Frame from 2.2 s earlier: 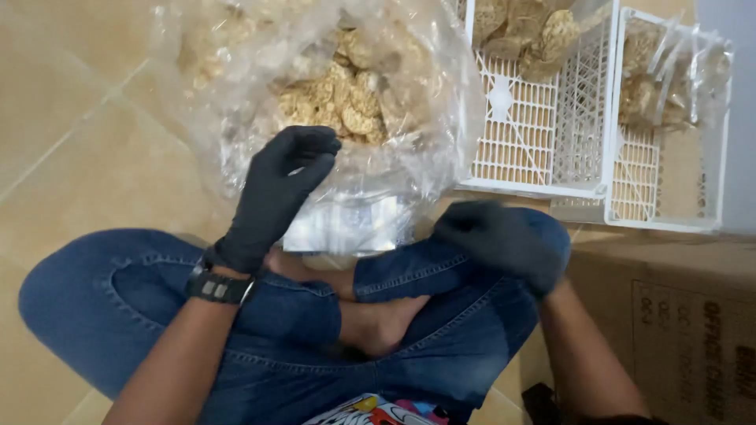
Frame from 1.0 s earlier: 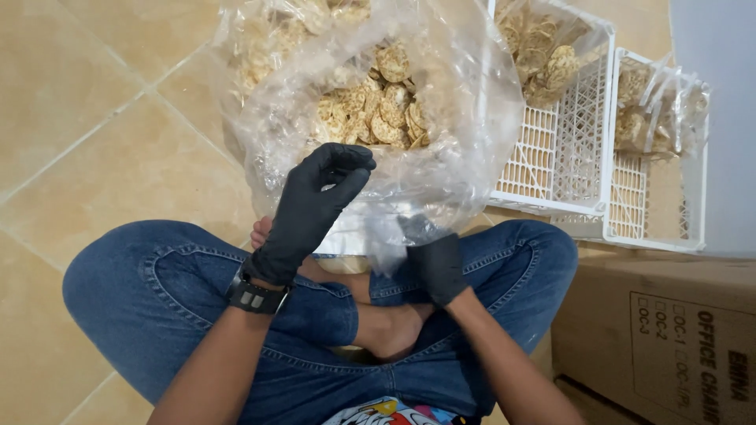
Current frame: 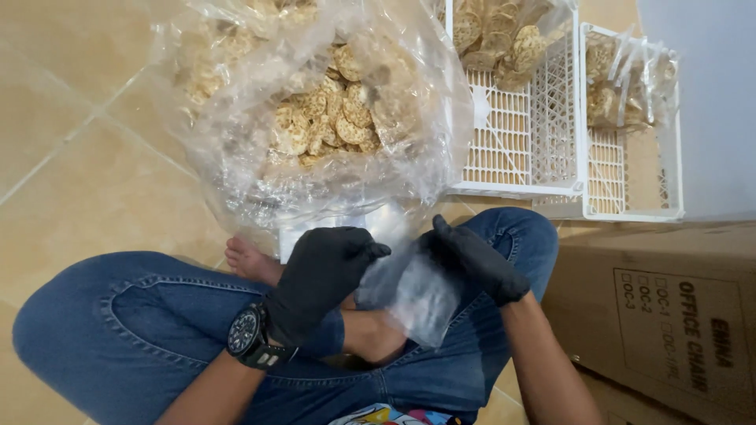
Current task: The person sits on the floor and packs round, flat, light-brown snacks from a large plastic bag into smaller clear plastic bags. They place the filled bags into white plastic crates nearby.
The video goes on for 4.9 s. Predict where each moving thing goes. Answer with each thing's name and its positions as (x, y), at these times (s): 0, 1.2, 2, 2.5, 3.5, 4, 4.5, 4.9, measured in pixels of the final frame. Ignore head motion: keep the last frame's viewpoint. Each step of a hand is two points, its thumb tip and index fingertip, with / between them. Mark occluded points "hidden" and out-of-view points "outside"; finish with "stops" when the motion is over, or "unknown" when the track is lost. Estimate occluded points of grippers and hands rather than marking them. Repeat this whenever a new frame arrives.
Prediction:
small clear plastic bag: (411, 289) (423, 261) (397, 220) (385, 251) (343, 257) (370, 223) (359, 217) (362, 206)
left hand: (386, 248)/(370, 255) (322, 232)/(283, 234) (374, 204)/(384, 224) (364, 193)/(365, 205) (356, 183)/(351, 187) (368, 199)/(371, 194) (358, 187)/(349, 200) (361, 191)/(343, 196)
right hand: (427, 218)/(420, 244) (425, 199)/(435, 231) (438, 175)/(430, 166) (397, 193)/(382, 193) (383, 187)/(380, 182) (388, 197)/(390, 201) (375, 197)/(381, 184) (411, 234)/(406, 214)

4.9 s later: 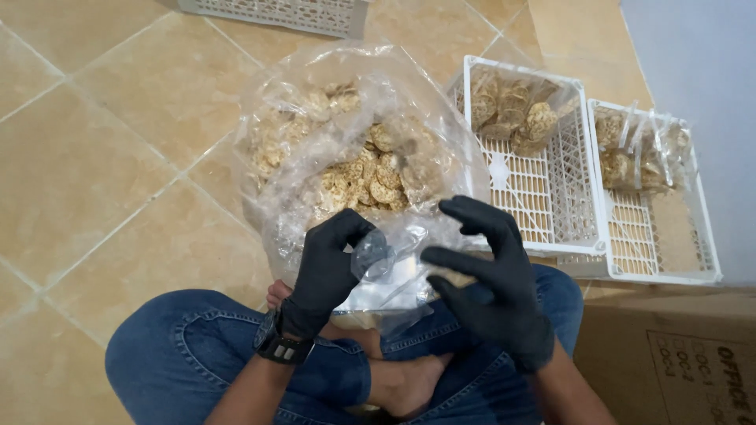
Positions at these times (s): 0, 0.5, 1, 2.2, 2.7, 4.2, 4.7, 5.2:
small clear plastic bag: (390, 250) (397, 252) (396, 258) (356, 238) (370, 239) (375, 221) (374, 191) (351, 219)
round flat light-brown snack: hidden hidden hidden (387, 141) (400, 234) (378, 222) (351, 231) (333, 237)
left hand: (389, 238)/(375, 242) (397, 254)/(393, 248) (368, 254)/(394, 245) (348, 226)/(345, 221) (330, 236)/(352, 219) (363, 232)/(359, 221) (341, 209)/(341, 207) (312, 208)/(323, 208)
right hand: (429, 271)/(424, 254) (404, 249)/(428, 248) (413, 294)/(426, 294) (394, 150)/(394, 144) (425, 232)/(419, 219) (407, 200)/(404, 190) (425, 141)/(423, 137) (394, 159)/(383, 163)

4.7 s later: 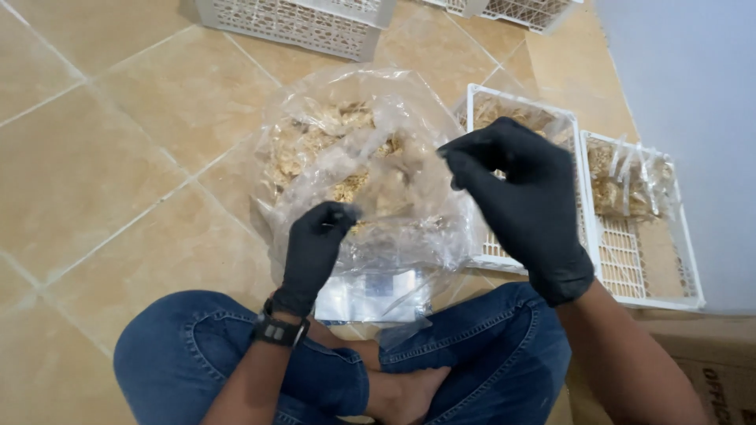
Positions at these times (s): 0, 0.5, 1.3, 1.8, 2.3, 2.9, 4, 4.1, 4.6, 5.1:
small clear plastic bag: (390, 201) (357, 229) (358, 238) (365, 241) (364, 234) (353, 215) (338, 225) (339, 223) (353, 229) (345, 231)
round flat light-brown snack: (360, 239) (339, 245) (334, 247) (339, 252) hidden hidden hidden hidden hidden hidden
round flat light-brown snack: hidden hidden (452, 201) (403, 254) (349, 250) hidden hidden hidden hidden hidden
round flat light-brown snack: hidden hidden hidden hidden hidden hidden hidden hidden (394, 233) (333, 229)
left hand: (352, 218)/(352, 216) (320, 216)/(330, 217) (307, 217)/(312, 207) (308, 215)/(323, 219) (316, 223)/(319, 217) (317, 215)/(331, 216) (293, 211)/(302, 201) (295, 216)/(306, 210) (295, 220)/(312, 218) (297, 220)/(304, 207)
right hand: (447, 155)/(445, 151) (408, 172)/(397, 175) (469, 207)/(473, 212) (423, 250)/(434, 256) (388, 222)/(388, 195) (389, 183)/(377, 168) (341, 202)/(340, 190) (355, 200)/(355, 195) (408, 224)/(430, 244) (383, 218)/(381, 215)

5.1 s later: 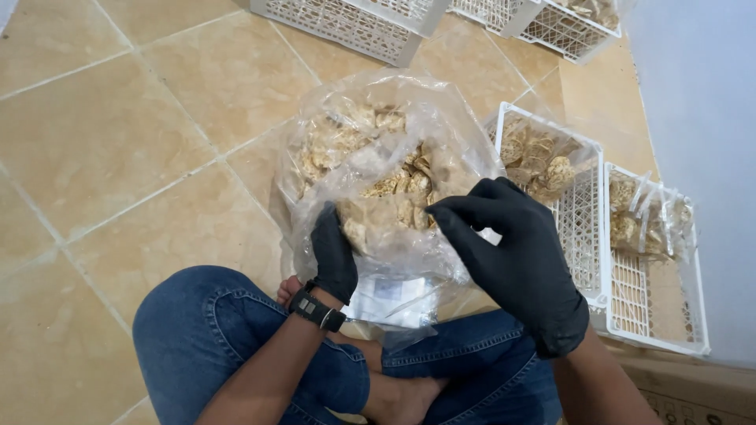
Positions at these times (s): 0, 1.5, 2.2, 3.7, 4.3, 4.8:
small clear plastic bag: (380, 227) (358, 219) (377, 226) (376, 233) stops
round flat light-brown snack: hidden hidden (457, 240) (428, 255) (436, 257) (441, 254)
left hand: (328, 210)/(335, 199) (312, 201)/(320, 200) (311, 207)/(323, 200) (318, 208)/(326, 203) (313, 205)/(325, 202) (316, 209)/(318, 198)
right hand: (436, 216)/(432, 214) (396, 190)/(402, 184) (489, 250)/(490, 244) (460, 249)/(472, 268) (465, 244)/(486, 263) (472, 241)/(478, 257)

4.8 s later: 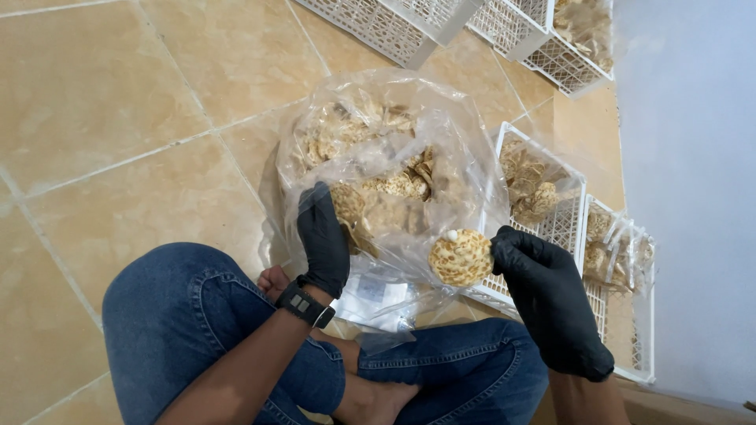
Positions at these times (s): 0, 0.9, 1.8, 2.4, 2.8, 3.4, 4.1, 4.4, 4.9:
small clear plastic bag: (380, 227) (394, 233) (430, 212) (392, 178) (384, 185) (392, 197) (411, 207) stops
round flat light-brown snack: (461, 257) (382, 237) (416, 223) (392, 183) (398, 187) (394, 201) (407, 221) hidden hidden
round flat light-brown snack: hidden hidden hidden hidden hidden (543, 184) (463, 196) (414, 216) (410, 210)
left hand: (325, 195)/(328, 185) (343, 200)/(356, 202) (376, 212)/(380, 207) (355, 186)/(356, 176) (347, 177)/(353, 171) (351, 178)/(352, 174) (368, 194)/(369, 196) (370, 197)/(377, 203) (374, 202)/(389, 213)
right hand: (494, 248)/(497, 265) (469, 262)/(463, 237) (500, 183)/(505, 180) (431, 195)/(431, 189) (428, 192)/(424, 186) (569, 166)/(580, 176) (488, 166)/(506, 183) (479, 206)/(465, 192) (469, 214)/(468, 205)

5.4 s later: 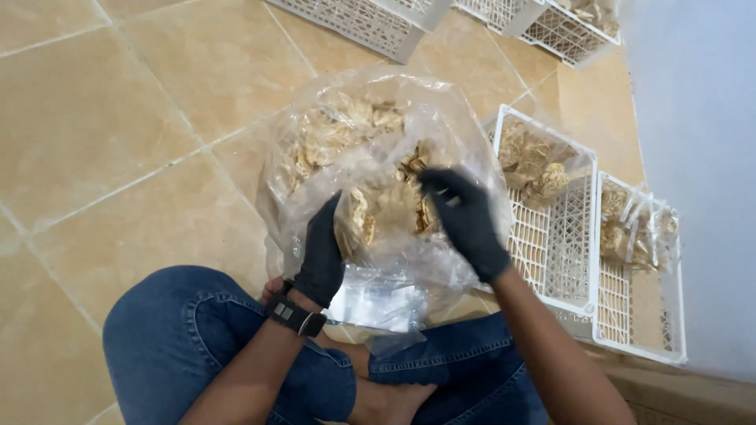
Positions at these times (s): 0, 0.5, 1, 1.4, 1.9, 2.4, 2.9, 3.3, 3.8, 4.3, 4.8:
small clear plastic bag: (369, 218) (347, 223) (350, 225) (343, 227) (374, 251) (383, 249) (388, 243) (388, 236) (380, 223) (353, 224) (359, 222)
round flat light-brown snack: hidden hidden hidden (419, 199) (492, 241) (462, 280) (396, 238) (385, 234) hidden hidden hidden
left hand: (329, 212)/(344, 211) (311, 194)/(325, 187) (301, 195)/(313, 191) (308, 202)/(319, 191) (356, 238)/(349, 212) (348, 225)/(351, 206) (358, 215)/(359, 228) (339, 214)/(348, 229) (331, 206)/(339, 215) (305, 210)/(321, 195) (309, 203)/(318, 192)
right hand: (425, 184)/(417, 173) (391, 184)/(391, 176) (373, 191)/(398, 172) (420, 187)/(424, 184) (503, 261)/(511, 245) (478, 275)/(488, 269) (426, 229)/(437, 237) (445, 260)/(423, 227) (477, 241)/(446, 222) (415, 189)/(408, 163) (410, 200)/(413, 199)

